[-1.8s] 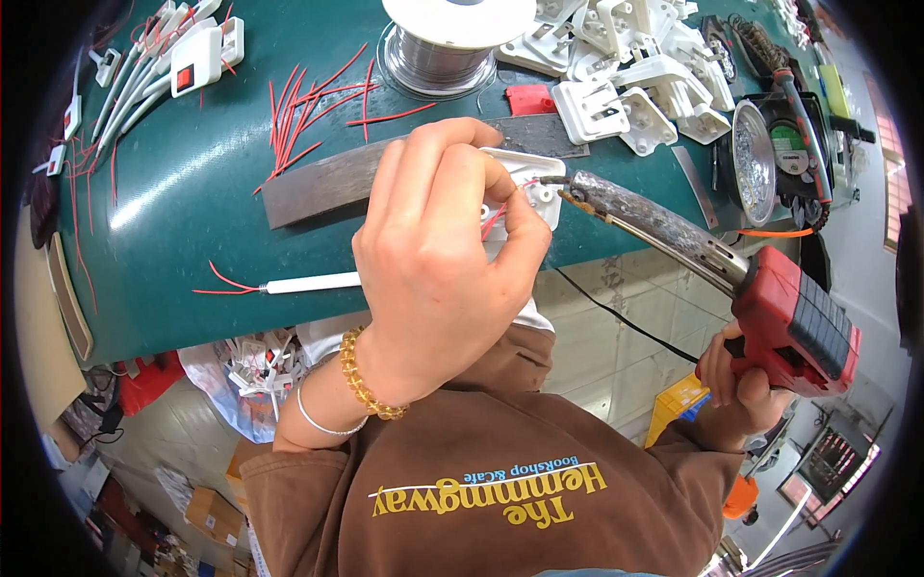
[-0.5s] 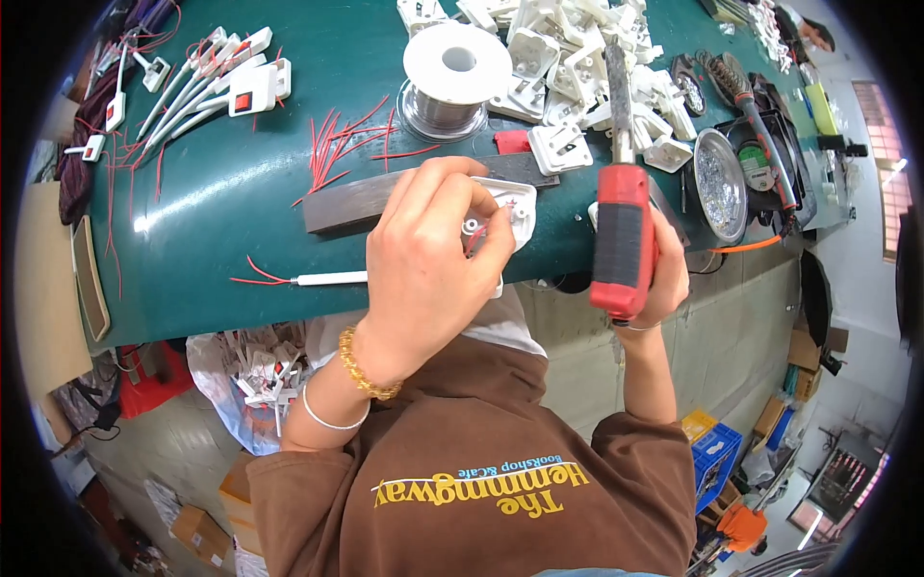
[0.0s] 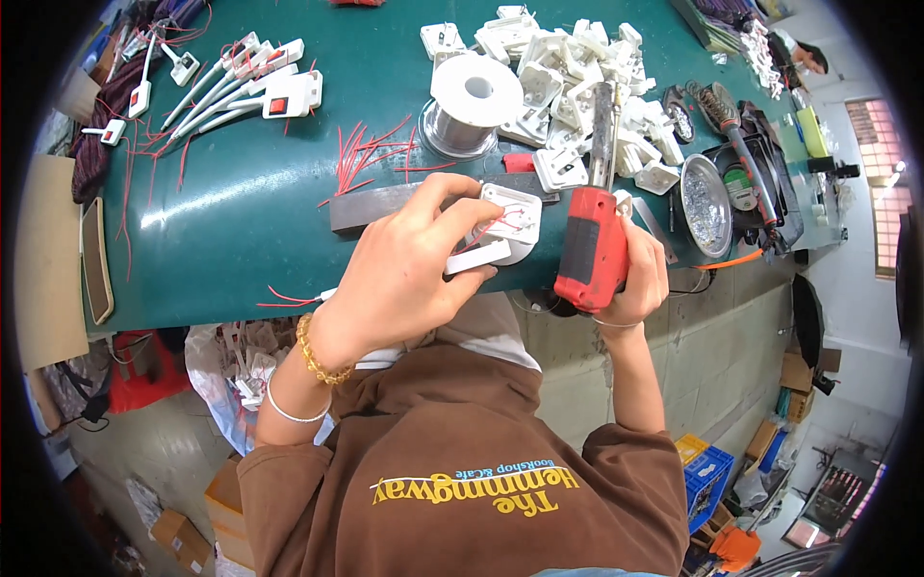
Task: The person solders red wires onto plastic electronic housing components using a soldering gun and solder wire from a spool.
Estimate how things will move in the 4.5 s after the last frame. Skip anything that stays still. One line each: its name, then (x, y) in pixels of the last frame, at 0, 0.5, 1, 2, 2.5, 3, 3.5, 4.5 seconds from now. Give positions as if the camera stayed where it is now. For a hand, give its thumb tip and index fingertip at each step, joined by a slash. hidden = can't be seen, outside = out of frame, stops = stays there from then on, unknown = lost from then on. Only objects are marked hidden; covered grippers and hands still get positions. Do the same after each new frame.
red soldering gun: (593, 231) (602, 179) (545, 172) (708, 228) (678, 268) (717, 277) (713, 282) (571, 314)
white switch housing with wired stem: (469, 258) (413, 339) (253, 371) hidden hidden hidden hidden hidden
white plastic plug base: (510, 213) (464, 277) hidden hidden hidden hidden hidden hidden
white plastic plug base: (560, 167) (560, 167) (538, 168) (486, 172) (496, 224) (516, 209) (505, 217) (505, 217)
white switch housing with wired stem: (286, 97) (286, 97) (286, 97) (286, 97) (286, 97) (286, 97) (286, 97) (471, 291)
left hand: (474, 270)/(491, 213) (422, 345)/(424, 294) (266, 379)/(248, 368) (481, 214)/(478, 183) (481, 260)/(495, 222) (488, 240)/(503, 213) (265, 115)/(278, 73) (434, 290)/(450, 276)
right hand: (592, 242)/(629, 215) (593, 188)/(633, 153) (561, 185)/(587, 147) (623, 218)/(662, 190) (607, 255)/(650, 228) (634, 253)/(676, 228) (640, 262)/(678, 237) (477, 326)/(490, 279)

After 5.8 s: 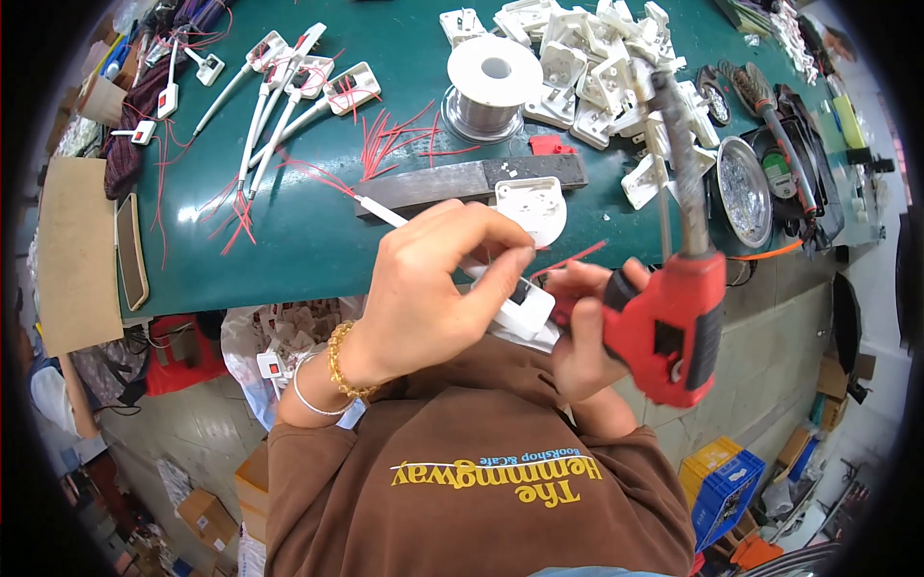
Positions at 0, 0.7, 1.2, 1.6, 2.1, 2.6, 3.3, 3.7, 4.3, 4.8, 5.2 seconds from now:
red soldering gun: (679, 310) (704, 269) (766, 285) (775, 257) (799, 241) (795, 239) (714, 274) (713, 282) (771, 277) (794, 318) (774, 263)
white switch housing with wired stem: (520, 306) (532, 297) (531, 250) (537, 241) (543, 242) (528, 255) (517, 286) (533, 281) (542, 238) (554, 235) (544, 226)
left hand: (516, 254)/(514, 244) (524, 261)/(523, 254) (521, 212)/(511, 208) (512, 211)/(505, 206) (514, 212)/(508, 207) (505, 244)/(504, 231) (554, 289)/(552, 275) (546, 294)/(541, 284) (512, 212)/(504, 209) stops
right hand: (576, 306)/(622, 252) (592, 272)/(640, 220) (732, 339)/(730, 239) (776, 323)/(731, 261) (812, 306)/(750, 248) (764, 314)/(747, 244) (582, 282)/(634, 227) (583, 289)/(641, 237) (731, 322)/(729, 231) (757, 395)/(731, 359) (775, 349)/(756, 302)

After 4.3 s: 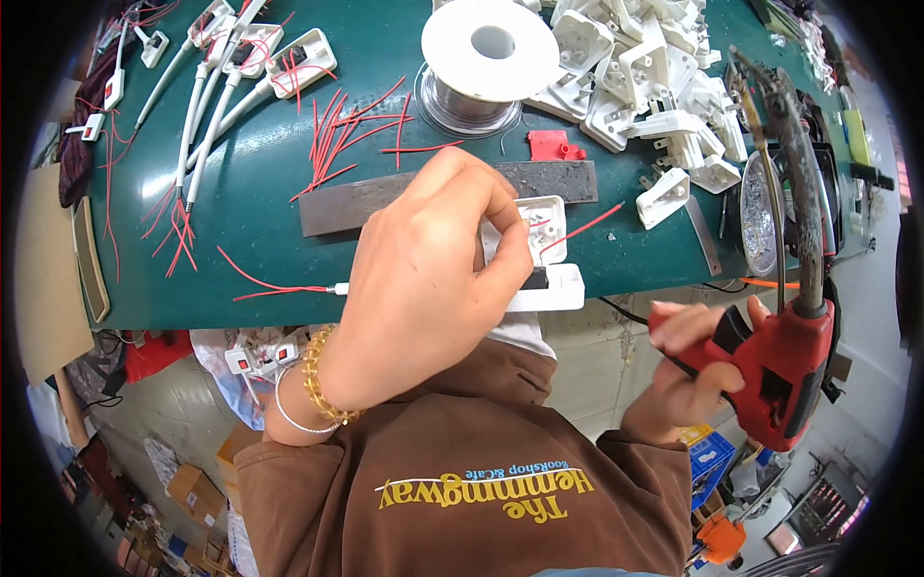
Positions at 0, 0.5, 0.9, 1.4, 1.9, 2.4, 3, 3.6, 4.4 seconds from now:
red soldering gun: (787, 353) (794, 388) (789, 325) (795, 334) (811, 316) (804, 314) (839, 356) (734, 232) (767, 395)
white switch housing with wired stem: (543, 288) (563, 295) (566, 293) (570, 295) (572, 296) (569, 292) (566, 295) (547, 296) (541, 297)
right hand: (736, 397)/(751, 281) (741, 461)/(723, 411) (770, 425)/(759, 353) (751, 444)/(760, 335) (793, 400)/(773, 336) (785, 406)/(772, 338) (780, 427)/(788, 342) (614, 252)/(670, 194) (746, 457)/(738, 352)

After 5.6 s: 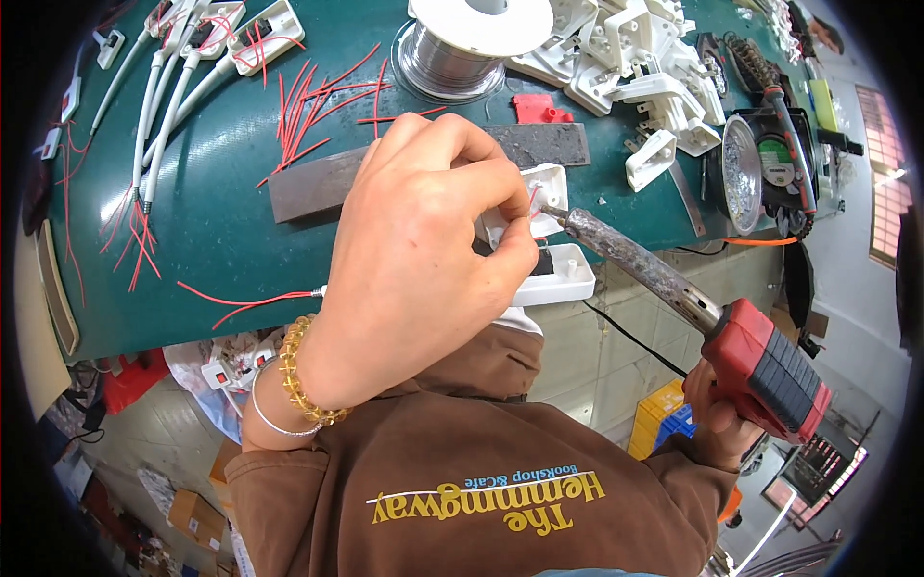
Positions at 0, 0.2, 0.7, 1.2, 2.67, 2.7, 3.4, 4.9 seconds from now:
red soldering gun: (751, 353) (772, 371) (748, 370) (779, 379) (777, 188) (771, 188) (524, 186) (604, 302)
white plastic plug base: (540, 199) (539, 197) (542, 199) (545, 200) (514, 158) (491, 223) hidden hidden
white switch housing with wired stem: (553, 274) (552, 273) (554, 275) (558, 276) (507, 246) (465, 322) hidden hidden
white plastic plug base: (650, 160) (650, 160) (650, 160) (650, 160) (667, 180) (649, 185) hidden (516, 191)
white switch housing with wired stem: (214, 29) (214, 29) (214, 29) (214, 29) (214, 29) (214, 29) (214, 29) (476, 246)
left hand: (498, 219)/(500, 206) (499, 220)/(503, 205) (499, 222)/(502, 209) (497, 227)/(502, 210) (477, 296)/(466, 219) (432, 338)/(421, 266) (185, 315)/(174, 298) (462, 281)/(482, 270)
right hand: (698, 424)/(714, 390) (718, 433)/(718, 408) (665, 436)/(699, 397) (708, 439)/(702, 409) (683, 172)/(726, 146) (668, 171)/(716, 138) (548, 190)/(551, 119) (519, 290)/(535, 274)

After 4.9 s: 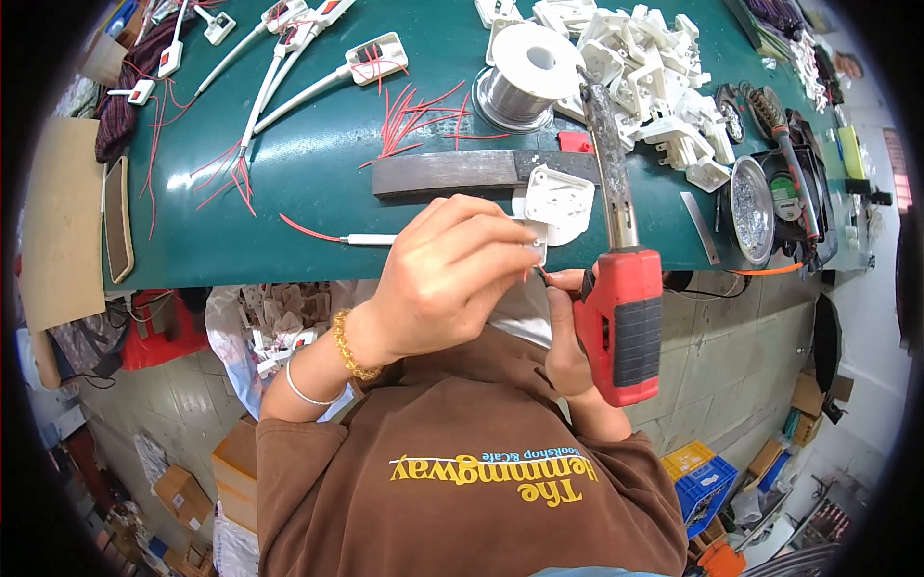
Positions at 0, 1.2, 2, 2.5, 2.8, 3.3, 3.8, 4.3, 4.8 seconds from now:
red soldering gun: (624, 303) (762, 341) (775, 356) (761, 343) (758, 368) (767, 371) (751, 357) (737, 378) (746, 378)
white plastic plug base: (557, 201) (572, 204) (576, 201) (575, 203) (578, 202) (576, 202) stops
white switch housing with wired stem: (523, 245) (391, 263) (400, 264) (401, 265) (405, 264) (401, 264) (373, 271) (544, 265) (548, 265)
left hand: (509, 269)/(527, 257) (552, 210)/(542, 205) (552, 208)/(547, 204) (551, 209)/(546, 206) (552, 209)/(548, 204) (550, 210)/(544, 204) (540, 213)/(554, 195) (543, 220)/(541, 216) (548, 217)/(545, 213)
right hand: (554, 289)/(568, 275) (763, 404)/(723, 330) (756, 427)/(726, 366) (735, 411)/(709, 366) (691, 424)/(706, 410) (719, 449)/(719, 352) (717, 419)/(707, 329) (697, 456)/(690, 361) (704, 454)/(694, 354)

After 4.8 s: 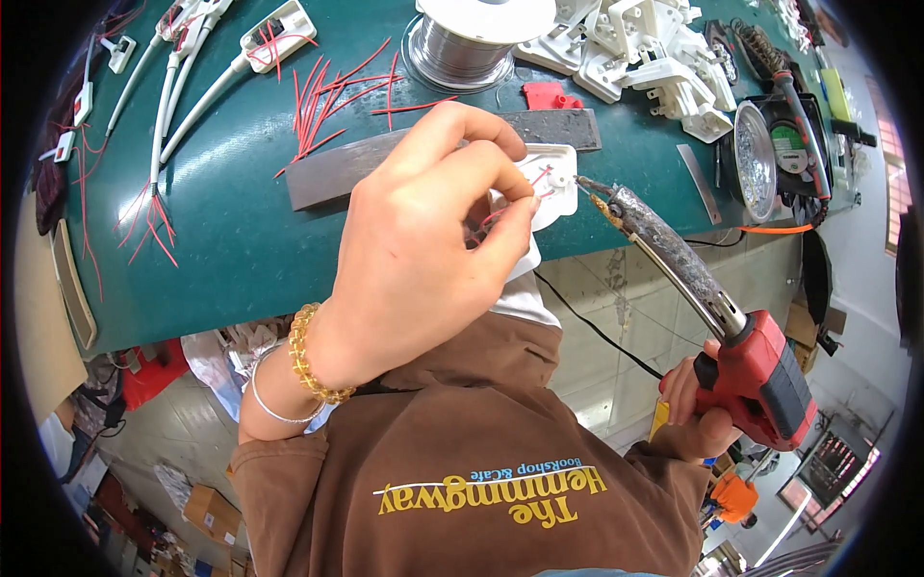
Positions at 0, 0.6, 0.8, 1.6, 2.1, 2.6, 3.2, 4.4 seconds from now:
red soldering gun: (758, 368) (757, 354) (772, 358) (759, 369) (825, 307) (694, 60) (760, 145) (695, 167)
white plastic plug base: hidden hidden hidden hidden hidden hidden (656, 172) (534, 184)
left hand: (519, 201)/(516, 198) (516, 194)/(513, 190) (522, 196)/(517, 192) (515, 197)/(514, 194) (507, 202)/(504, 196) (521, 195)/(505, 192) (528, 209)/(527, 138) (232, 137)/(226, 74)
right hand: (714, 452)/(701, 336) (752, 407)/(702, 386) (746, 433)/(707, 377) (697, 434)/(708, 393) (751, 287)/(778, 244) (681, 78)/(720, 62) (684, 149)/(692, 147) (624, 174)/(664, 156)

